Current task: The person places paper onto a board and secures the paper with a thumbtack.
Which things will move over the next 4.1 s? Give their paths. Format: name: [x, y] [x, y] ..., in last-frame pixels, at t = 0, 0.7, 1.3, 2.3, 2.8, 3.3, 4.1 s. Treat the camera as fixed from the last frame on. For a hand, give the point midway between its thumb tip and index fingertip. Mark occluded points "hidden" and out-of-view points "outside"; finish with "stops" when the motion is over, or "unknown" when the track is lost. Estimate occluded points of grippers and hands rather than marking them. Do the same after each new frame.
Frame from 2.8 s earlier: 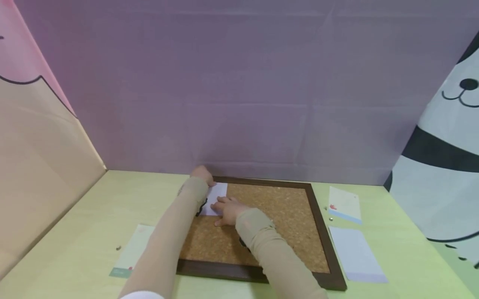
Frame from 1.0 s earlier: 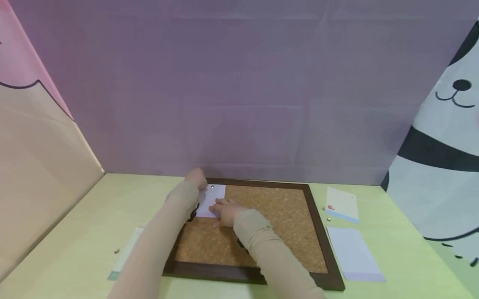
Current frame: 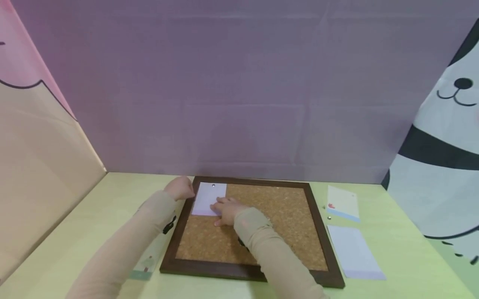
left hand: [192, 195] [191, 202] [190, 207] [178, 215] [165, 219] [154, 225] [147, 233]

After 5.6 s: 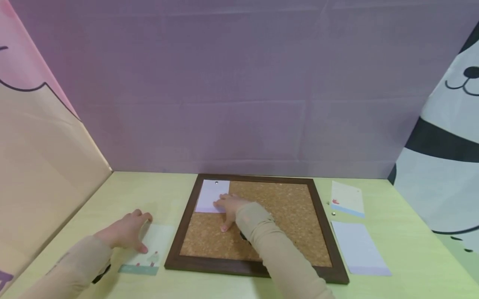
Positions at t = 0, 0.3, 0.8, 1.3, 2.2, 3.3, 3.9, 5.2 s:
pale green note paper with tree print: [147, 248] [147, 248] [146, 248] [147, 247] [146, 247] [147, 243] [153, 235] [149, 220]
left hand: [151, 237] [152, 237] [152, 237] [152, 235] [151, 233] [142, 227] [147, 220] [138, 210]

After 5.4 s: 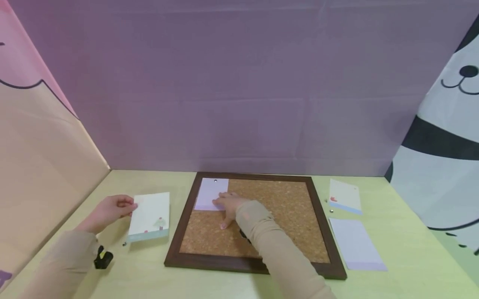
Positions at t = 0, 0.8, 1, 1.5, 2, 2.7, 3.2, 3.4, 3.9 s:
pale green note paper with tree print: [150, 217] [184, 216] [189, 220] [195, 222] [196, 224] [201, 226] stops
left hand: [139, 206] [174, 205] [179, 208] [186, 211] [186, 212] [191, 212] stops

